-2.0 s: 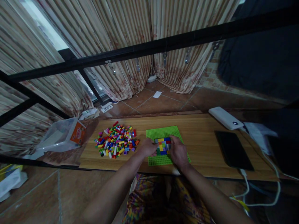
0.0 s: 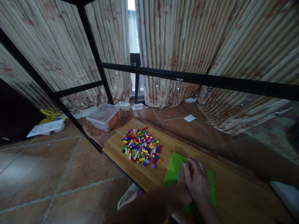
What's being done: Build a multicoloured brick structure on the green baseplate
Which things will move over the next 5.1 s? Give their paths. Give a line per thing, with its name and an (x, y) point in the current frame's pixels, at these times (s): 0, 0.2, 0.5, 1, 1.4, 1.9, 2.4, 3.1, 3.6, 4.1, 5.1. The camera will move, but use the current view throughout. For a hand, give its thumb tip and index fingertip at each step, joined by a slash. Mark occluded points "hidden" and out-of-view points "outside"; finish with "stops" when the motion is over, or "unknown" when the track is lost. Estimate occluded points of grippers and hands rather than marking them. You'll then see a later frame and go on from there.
right hand: (186, 165)/(187, 159) (184, 166)/(185, 161) (183, 165)/(182, 163) (194, 176)/(193, 168) (182, 191)/(191, 180) (179, 182)/(188, 173) (179, 181)/(187, 173) (180, 180)/(187, 172) (180, 180)/(187, 172) (193, 173)/(192, 166) (186, 164)/(184, 162)

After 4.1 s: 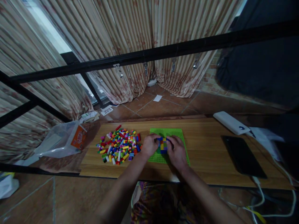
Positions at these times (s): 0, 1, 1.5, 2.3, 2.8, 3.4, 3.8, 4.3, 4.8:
left hand: (157, 141)/(163, 139) (158, 137)/(159, 138) (158, 138)/(158, 139) (162, 139)/(160, 139) (162, 139)/(162, 139) (161, 139)/(162, 140) (163, 141)/(161, 141) stops
right hand: (168, 142)/(166, 138) (163, 139)/(161, 138) (163, 139)/(161, 138) (171, 137)/(167, 138) (168, 138)/(166, 139) (167, 140)/(166, 141) stops

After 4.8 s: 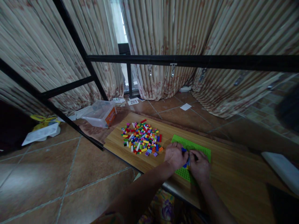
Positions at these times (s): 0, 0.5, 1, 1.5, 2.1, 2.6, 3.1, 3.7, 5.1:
left hand: (187, 152)/(182, 149) (187, 153)/(183, 150) (188, 153)/(183, 150) (187, 153)/(183, 151) (188, 153)/(183, 150) (187, 153)/(182, 150) (168, 135)/(166, 131) unknown
right hand: (191, 154)/(188, 152) (191, 153)/(188, 153) (191, 153)/(188, 153) (191, 153)/(189, 153) (191, 154)/(188, 153) (191, 154)/(189, 153) (191, 154)/(189, 153) (190, 154)/(189, 153) (163, 158)/(163, 153)

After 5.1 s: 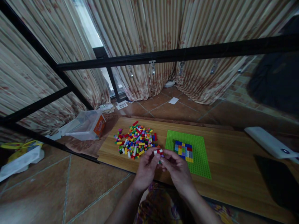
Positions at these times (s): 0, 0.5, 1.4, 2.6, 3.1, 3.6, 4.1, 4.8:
pink, white and red brick cluster: (159, 155) (157, 157) (163, 160) (163, 158) (156, 147) (152, 147) (150, 139) (149, 139)
left hand: (161, 155)/(161, 151) (157, 154)/(159, 153) (163, 157)/(165, 156) (164, 156)/(165, 155) (157, 146)/(158, 146) (149, 141)/(152, 144) (150, 136)/(152, 140) (148, 137)/(150, 141)
right hand: (161, 158)/(160, 152) (162, 159)/(161, 154) (167, 156)/(163, 155) (167, 151)/(161, 159) (158, 142)/(154, 151) (154, 138)/(151, 145) (152, 136)/(150, 142) (152, 136)/(149, 142)

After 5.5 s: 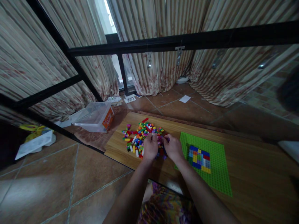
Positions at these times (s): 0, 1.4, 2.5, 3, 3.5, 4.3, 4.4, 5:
long white brick: hidden (175, 131) (174, 131) (171, 133) (171, 140) stops
left hand: (156, 134)/(157, 139) (161, 141)/(160, 138) (150, 140)/(153, 135) (127, 144)/(121, 139) (137, 142)/(134, 137) (130, 135)/(130, 130) (129, 134)/(128, 130) (129, 123)/(130, 121)
right hand: (163, 138)/(163, 139) (164, 139)/(164, 137) (174, 131)/(172, 129) (173, 134)/(172, 135) (171, 141)/(170, 141) (172, 145)/(170, 144) (173, 147)/(170, 146) (179, 161)/(176, 158)

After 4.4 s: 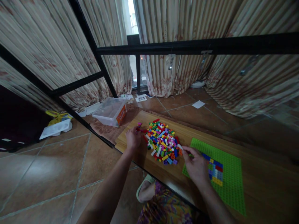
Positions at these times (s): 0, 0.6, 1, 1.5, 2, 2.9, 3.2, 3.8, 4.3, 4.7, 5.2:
red brick: hidden hidden hidden hidden (166, 171) (185, 172) (183, 166) (181, 164) (181, 167) stops
light blue brick: hidden hidden hidden hidden hidden (225, 168) (215, 162) (213, 163) (183, 160) (180, 159) hidden
left hand: (140, 131)/(140, 127) (141, 121)/(142, 120) (146, 124)/(146, 123) (150, 149)/(149, 145) (170, 174)/(169, 171) (188, 176)/(190, 172) (185, 169)/(187, 165) (182, 167)/(184, 160) (183, 171)/(184, 164) (184, 172)/(186, 169) (184, 172)/(184, 166)
right hand: (184, 151)/(181, 149) (190, 166)/(186, 163) (186, 169)/(181, 166) (170, 167)/(165, 167) (173, 162)/(169, 160) (228, 173)/(226, 166) (215, 165)/(216, 159) (214, 166)/(211, 160) (185, 164)/(182, 158) (185, 162)/(180, 157) (178, 155)/(176, 149)

